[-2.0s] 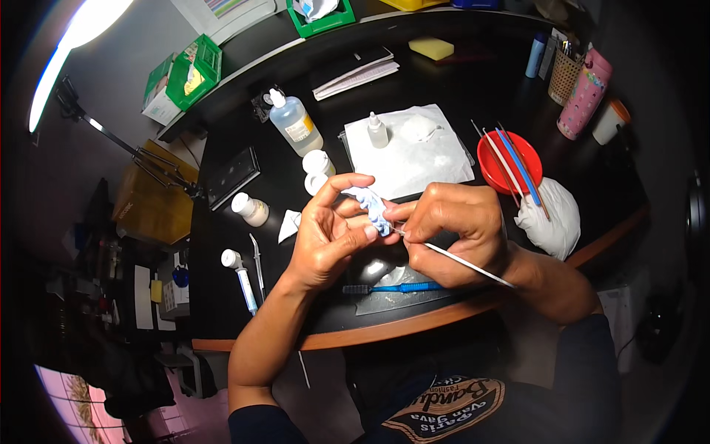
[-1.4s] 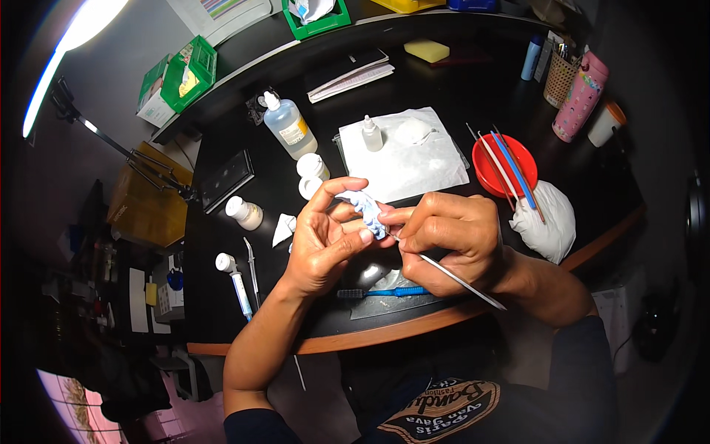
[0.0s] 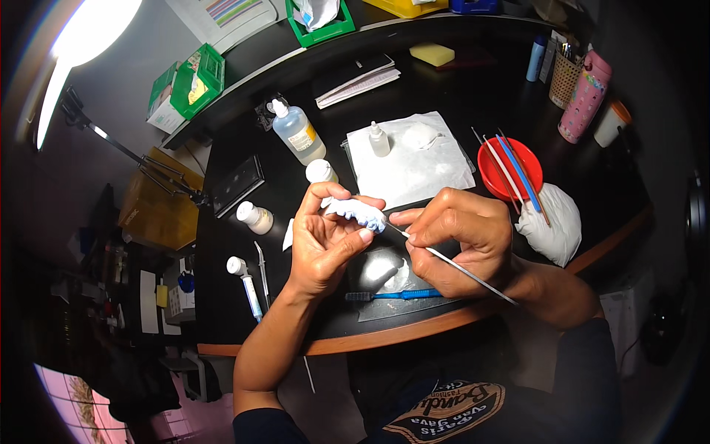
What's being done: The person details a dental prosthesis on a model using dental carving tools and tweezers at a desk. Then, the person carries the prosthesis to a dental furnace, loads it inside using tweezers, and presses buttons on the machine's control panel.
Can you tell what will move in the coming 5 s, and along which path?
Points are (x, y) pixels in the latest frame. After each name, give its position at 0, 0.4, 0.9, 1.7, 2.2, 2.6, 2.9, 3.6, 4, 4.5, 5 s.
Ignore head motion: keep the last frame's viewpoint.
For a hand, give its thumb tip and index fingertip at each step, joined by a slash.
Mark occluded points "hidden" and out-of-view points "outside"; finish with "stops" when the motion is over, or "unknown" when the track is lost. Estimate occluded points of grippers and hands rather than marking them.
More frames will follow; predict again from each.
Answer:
light blue dental model: (357, 211) (358, 220) (357, 221) (315, 192) (330, 197) (333, 200) (333, 194) (332, 206) (337, 206) (353, 203) (359, 216)
metal carving scalpel: (450, 262) (448, 263) (447, 263) (477, 252) (415, 300) (432, 235) (433, 225) (419, 284) (458, 262) (457, 235) (451, 235)
blue toothbrush: (402, 294) (402, 294) (402, 294) (402, 294) (402, 289) (387, 217) (396, 207) (412, 275) stops
left hand: (367, 232)/(345, 188) (376, 232)/(343, 175) (373, 235)/(347, 181) (332, 193)/(305, 166) (348, 198)/(325, 168) (352, 201)/(322, 163) (344, 198)/(313, 158) (347, 205)/(313, 171) (353, 205)/(326, 170) (360, 213)/(336, 172) (373, 220)/(346, 182)
right hand: (416, 237)/(419, 238) (408, 242)/(409, 238) (408, 240)/(409, 240) (428, 212)/(403, 192) (419, 287)/(422, 275) (403, 219)/(404, 224) (409, 210)/(408, 216) (426, 274)/(420, 262) (400, 246)/(398, 236) (481, 231)/(422, 209) (398, 240)/(397, 218)

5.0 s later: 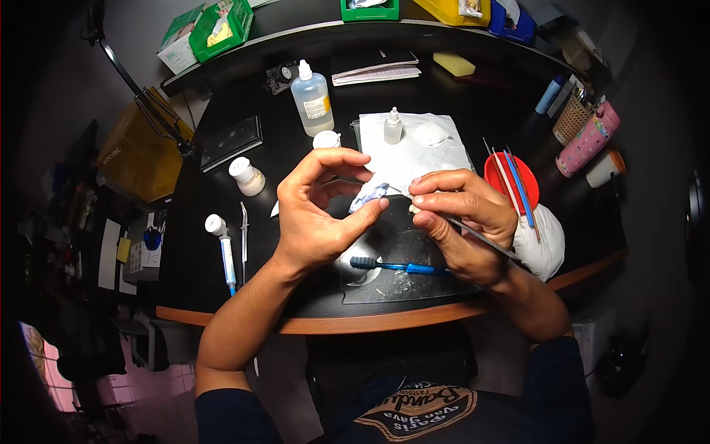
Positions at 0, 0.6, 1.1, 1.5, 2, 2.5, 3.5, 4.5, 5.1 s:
light blue dental model: (371, 193) (385, 197) (382, 199) (380, 201) (381, 199) (383, 201) (410, 170) hidden hidden
metal carving scalpel: (463, 228) (463, 239) (456, 247) (456, 249) (457, 249) (456, 250) (521, 225) hidden (513, 214)
left hand: (383, 201)/(366, 156) (392, 210)/(382, 162) (393, 210)/(383, 162) (391, 212)/(383, 164) (391, 212)/(381, 164) (389, 214)/(382, 166) (416, 180)/(401, 147) (406, 166)/(403, 156) (406, 158)/(411, 140)
right hand: (409, 223)/(416, 201) (416, 220)/(428, 216) (416, 222)/(420, 218) (418, 219)/(420, 221) (419, 221)/(422, 223) (421, 224)/(426, 227) (472, 190)/(474, 192) (447, 195)/(448, 194) (464, 188)/(463, 189)

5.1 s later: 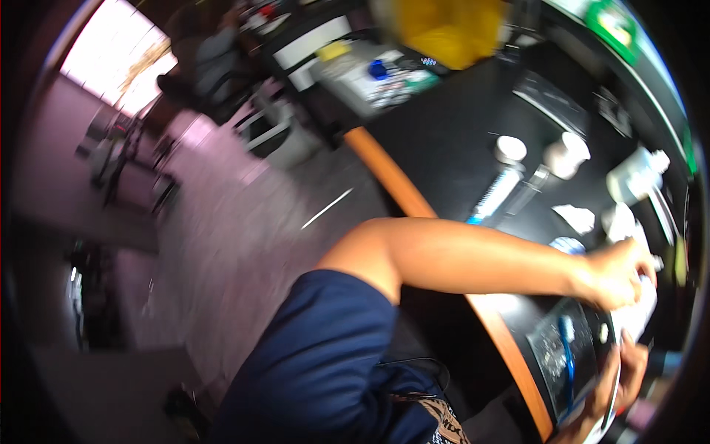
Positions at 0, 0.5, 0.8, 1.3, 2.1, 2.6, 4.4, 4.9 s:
light blue dental model: hidden (610, 297) (602, 319) (602, 322) (604, 322) (604, 323) (603, 313) (597, 313)
metal carving scalpel: (614, 394) (606, 387) (601, 386) (601, 381) stops
left hand: (630, 291)/(640, 282) (625, 282)/(633, 269) (611, 309)/(620, 294) (598, 326)/(621, 303) (599, 328)/(623, 305) (598, 328)/(623, 305) (595, 324)/(620, 306) (593, 318)/(616, 311)
right hand: (619, 345)/(620, 346) (612, 349)/(620, 356) (607, 344)/(616, 349) (606, 341)/(613, 343) (605, 343)/(613, 344) stops

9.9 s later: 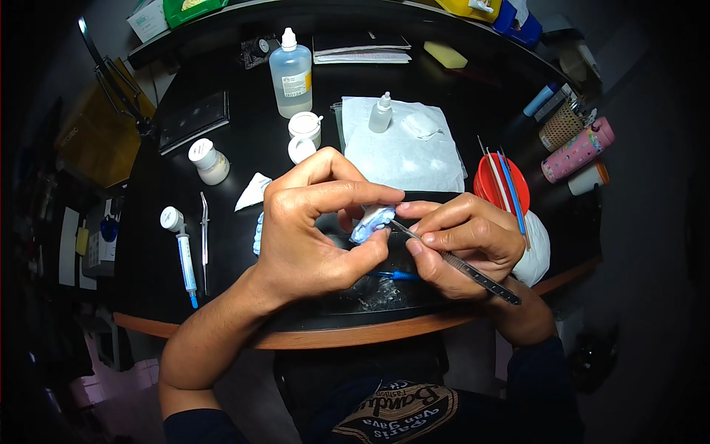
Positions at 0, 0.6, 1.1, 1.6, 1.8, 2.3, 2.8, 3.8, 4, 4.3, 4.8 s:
left hand: (378, 231)/(395, 191) (377, 229)/(394, 189) (376, 230)/(395, 190) (377, 229)/(393, 191) (376, 230)/(393, 191) (375, 227)/(391, 191) (373, 218)/(390, 176) stops

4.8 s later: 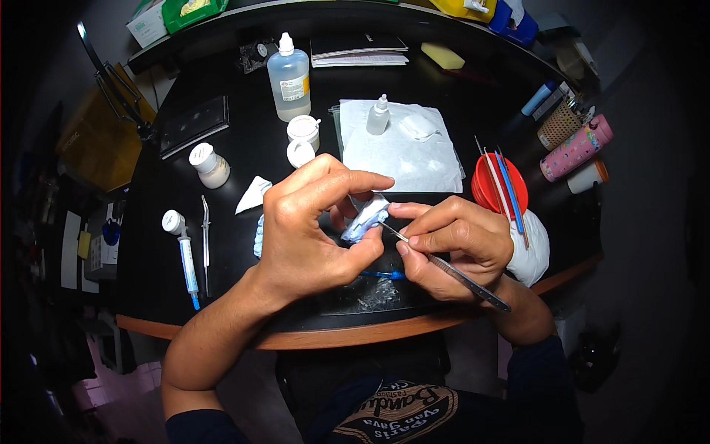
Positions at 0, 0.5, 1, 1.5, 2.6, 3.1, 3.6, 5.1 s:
light blue dental model: (366, 219) (368, 220) (370, 214) (376, 210) (378, 206) (366, 213) (367, 211) (387, 209)
metal carving scalpel: (445, 266) (450, 264) (450, 260) (458, 257) (458, 260) (457, 259) (455, 259) (465, 250)
left hand: (368, 222)/(384, 179) (371, 220)/(390, 180) (368, 221)/(387, 180) (374, 220)/(386, 182) (375, 223)/(378, 167) (365, 220)/(375, 166) (373, 216)/(379, 165) (359, 202)/(394, 184)
right hand: (405, 240)/(413, 239) (409, 236)/(418, 234) (407, 233)/(415, 230) (416, 230)/(426, 229) (416, 232)/(429, 231) (415, 231)/(427, 226) (415, 228)/(423, 226) (425, 214)/(436, 210)

